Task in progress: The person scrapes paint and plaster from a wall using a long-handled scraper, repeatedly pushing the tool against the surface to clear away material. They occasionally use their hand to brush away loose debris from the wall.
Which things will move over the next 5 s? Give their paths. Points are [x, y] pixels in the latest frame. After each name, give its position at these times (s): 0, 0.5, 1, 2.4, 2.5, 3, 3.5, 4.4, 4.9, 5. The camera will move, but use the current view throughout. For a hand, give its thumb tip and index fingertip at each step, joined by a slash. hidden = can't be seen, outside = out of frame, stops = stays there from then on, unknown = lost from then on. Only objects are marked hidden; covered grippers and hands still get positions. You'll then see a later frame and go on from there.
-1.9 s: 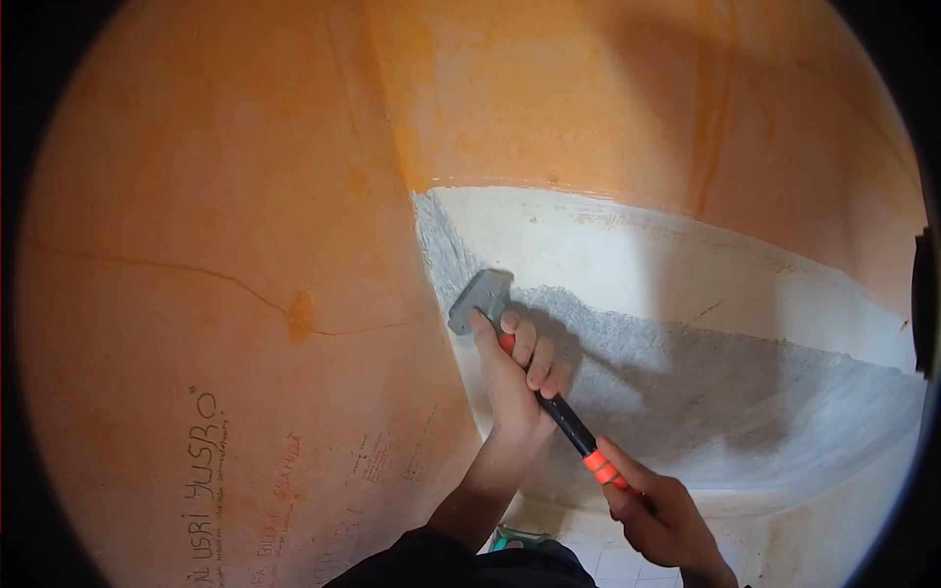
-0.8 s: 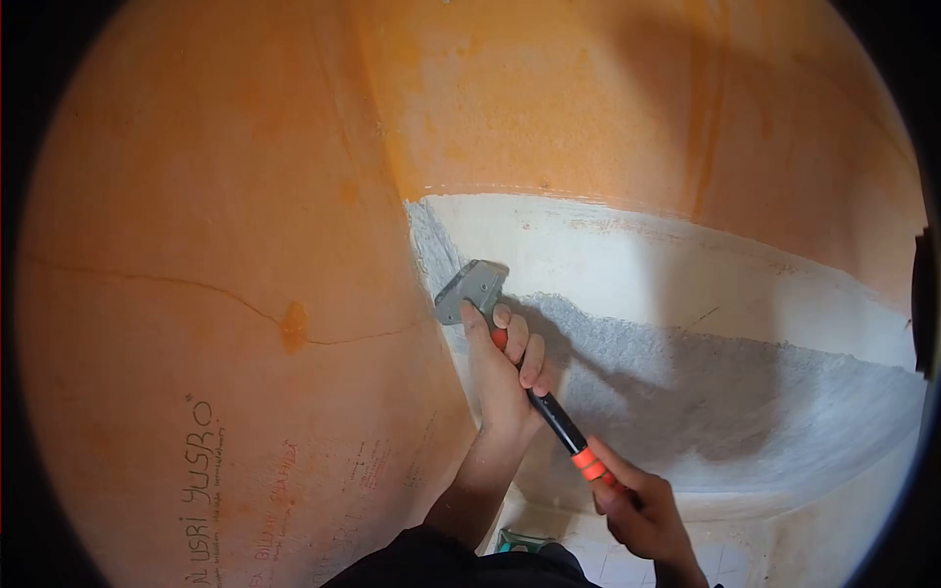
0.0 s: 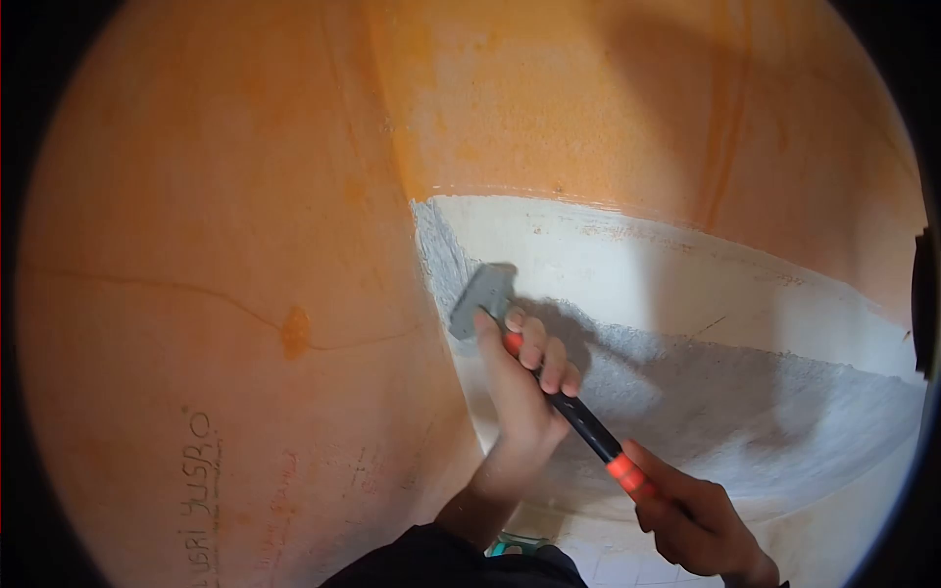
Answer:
long-handled scraper with black and orange handle: [559, 397] [562, 395] [565, 399] [550, 420] [554, 433] [551, 436] [542, 432] [531, 438] [523, 430] [518, 422]
left hand: [483, 315]/[520, 323] [482, 305]/[517, 314] [489, 312]/[527, 319] [496, 335]/[536, 352] [506, 345]/[540, 367] [503, 348]/[535, 368] [490, 339]/[526, 357] [495, 368]/[533, 390] [482, 359]/[521, 378] [485, 357]/[526, 375]
right hand: [652, 506]/[635, 442] [656, 514]/[639, 450] [657, 512]/[641, 448] [588, 499]/[574, 465] [596, 509]/[577, 479] [594, 513]/[574, 479] [586, 513]/[568, 479] [560, 520]/[549, 483] [554, 520]/[545, 479] [551, 511]/[544, 469]

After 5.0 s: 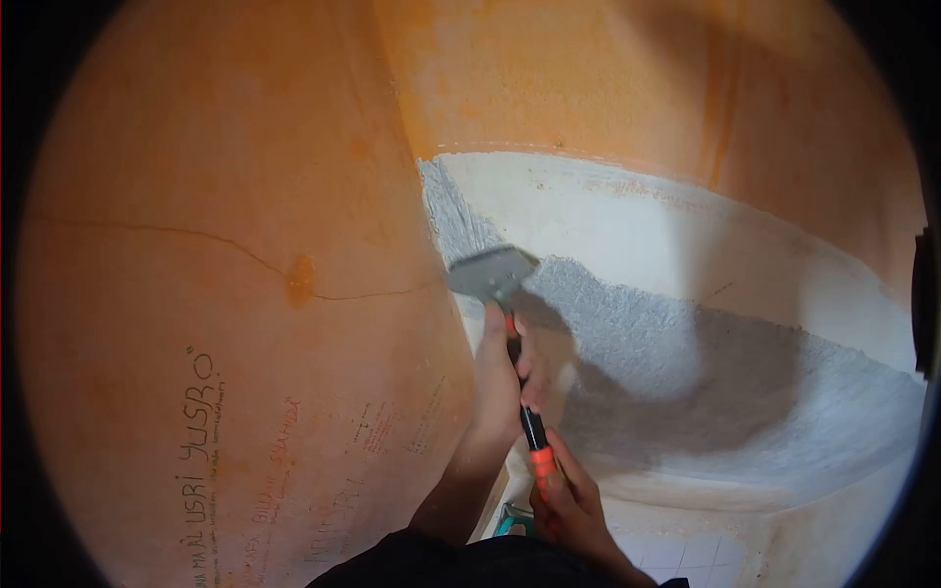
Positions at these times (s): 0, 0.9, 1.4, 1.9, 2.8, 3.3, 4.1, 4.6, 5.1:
long-handled scraper with black and orange handle: [522, 382] [527, 385] [528, 383] [534, 375] [552, 367] [568, 356] [539, 356] [522, 364] [516, 365]
left hand: [490, 314]/[530, 334] [481, 308]/[522, 317] [484, 306]/[525, 316] [482, 299]/[524, 309] [482, 283]/[524, 292] [492, 279]/[529, 283] [540, 308]/[541, 277] [526, 323]/[507, 281] [521, 316]/[518, 277]
right hand: [552, 476]/[548, 434] [562, 492]/[557, 442] [567, 490]/[560, 440] [581, 486]/[569, 434] [635, 487]/[627, 441] [672, 455]/[652, 420] [560, 457]/[560, 405] [530, 466]/[535, 419] [525, 461]/[530, 412]

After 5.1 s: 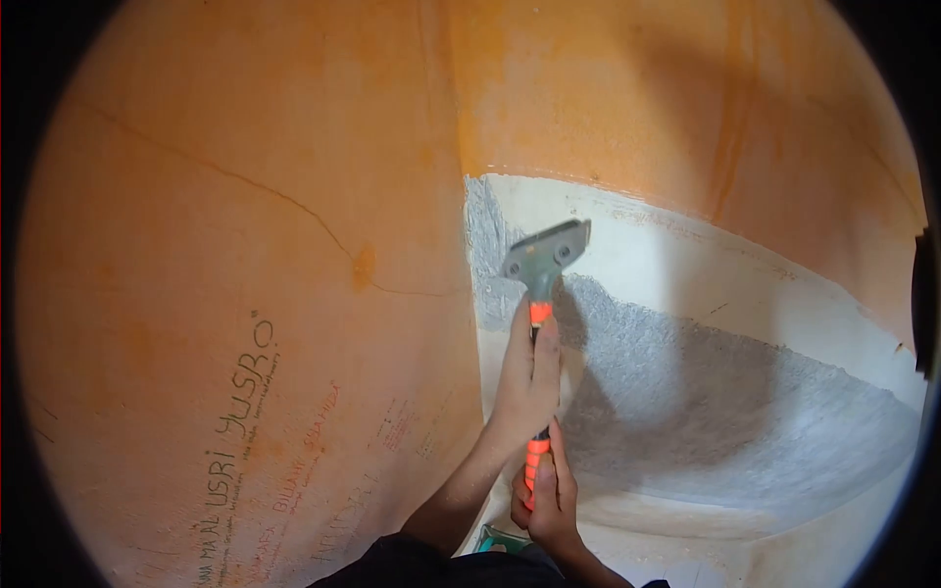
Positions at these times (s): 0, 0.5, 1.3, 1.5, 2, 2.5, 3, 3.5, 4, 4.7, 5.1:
long-handled scraper with black and orange handle: [540, 367] [538, 361] [535, 349] [534, 338] [533, 348] [532, 344] [528, 332] [528, 332] [583, 409] [653, 417] [651, 402]
left hand: [550, 322]/[545, 289] [548, 310]/[555, 299] [548, 292]/[550, 274] [546, 285]/[533, 252] [540, 286]/[549, 279] [542, 284]/[552, 282] [539, 269]/[546, 250] [537, 270]/[549, 277] [597, 380]/[591, 353] [652, 360]/[666, 370] [649, 345]/[662, 359]
right hand: [543, 457]/[545, 414] [543, 455]/[543, 410] [543, 447]/[546, 397] [542, 441]/[547, 389] [534, 451]/[546, 399] [539, 449]/[546, 395] [535, 444]/[543, 389] [532, 441]/[541, 384] [584, 474]/[570, 450] [647, 503]/[653, 465] [655, 491]/[661, 452]

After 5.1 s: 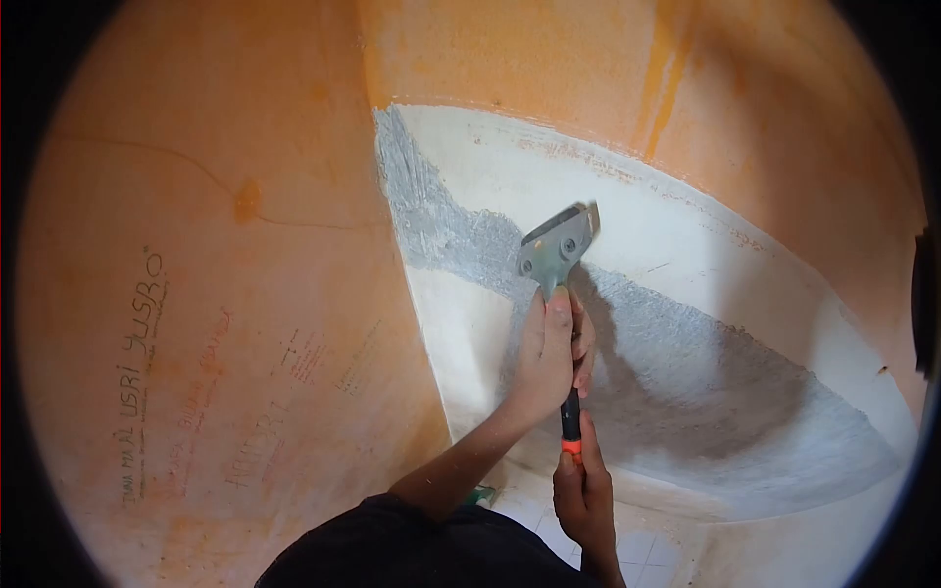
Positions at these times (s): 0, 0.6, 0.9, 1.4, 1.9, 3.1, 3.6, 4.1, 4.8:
long-handled scraper with black and orange handle: [566, 365] [576, 367] [578, 372] [575, 362] [578, 361] [564, 348] [567, 350] [563, 345] [556, 334]
left hand: [560, 298]/[580, 316] [572, 298]/[588, 323] [575, 300]/[589, 323] [570, 288]/[582, 313] [564, 285]/[584, 319] [540, 270]/[569, 310] [545, 266]/[575, 309] [538, 258]/[570, 300] unknown
right hand: [565, 466]/[581, 422] [572, 471]/[591, 424] [575, 475]/[590, 429] [579, 463]/[593, 414] [585, 463]/[593, 417] [559, 454]/[578, 407] [565, 460]/[583, 410] [567, 460]/[585, 409] [562, 447]/[578, 395]

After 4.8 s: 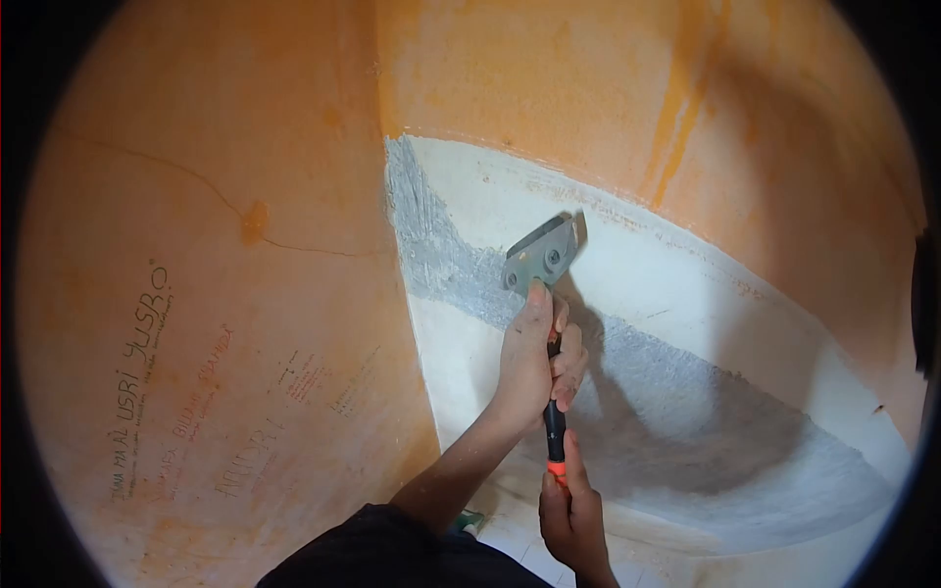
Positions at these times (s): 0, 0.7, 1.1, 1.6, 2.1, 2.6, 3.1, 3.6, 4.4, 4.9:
long-handled scraper with black and orange handle: [553, 373] [547, 367] [547, 381] [540, 373] [531, 373] [523, 374] [515, 367] [498, 357] [490, 359] [490, 349]
right hand: [551, 484]/[571, 434] [548, 477]/[568, 425] [545, 491]/[563, 438] [542, 484]/[560, 431] [534, 484]/[553, 429] [521, 489]/[541, 435] [515, 471]/[533, 420] [487, 471]/[512, 421] [476, 465]/[504, 419] [478, 463]/[504, 416]

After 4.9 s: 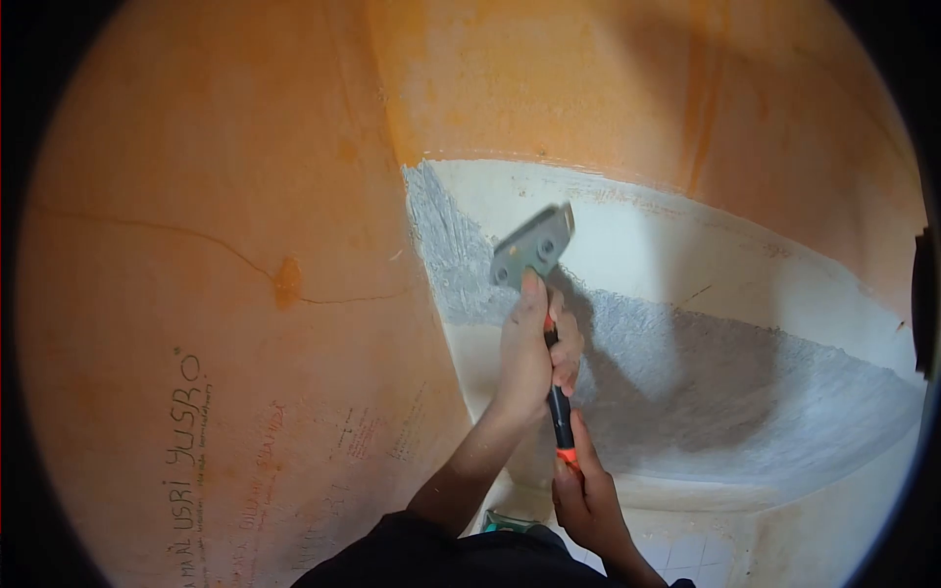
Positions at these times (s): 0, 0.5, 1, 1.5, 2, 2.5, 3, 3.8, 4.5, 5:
long-handled scraper with black and orange handle: [554, 362] [544, 357] [541, 351] [532, 355] [525, 351] [522, 346] [518, 347] [505, 335] [493, 316] [491, 316]
left hand: [520, 277]/[554, 321] [510, 272]/[548, 309] [504, 259]/[545, 298] [495, 254]/[531, 296] [483, 244]/[524, 285] [481, 245]/[520, 285] [481, 236]/[519, 277] [467, 219]/[508, 264] [449, 203]/[496, 247] [446, 198]/[493, 244]
right hand: [562, 474]/[575, 423] [555, 472]/[567, 416] [553, 468]/[562, 410] [538, 505]/[555, 447] [535, 491]/[558, 434] [532, 497]/[554, 434] [529, 498]/[552, 432] [517, 495]/[540, 424] [510, 494]/[539, 416] [511, 495]/[535, 416]

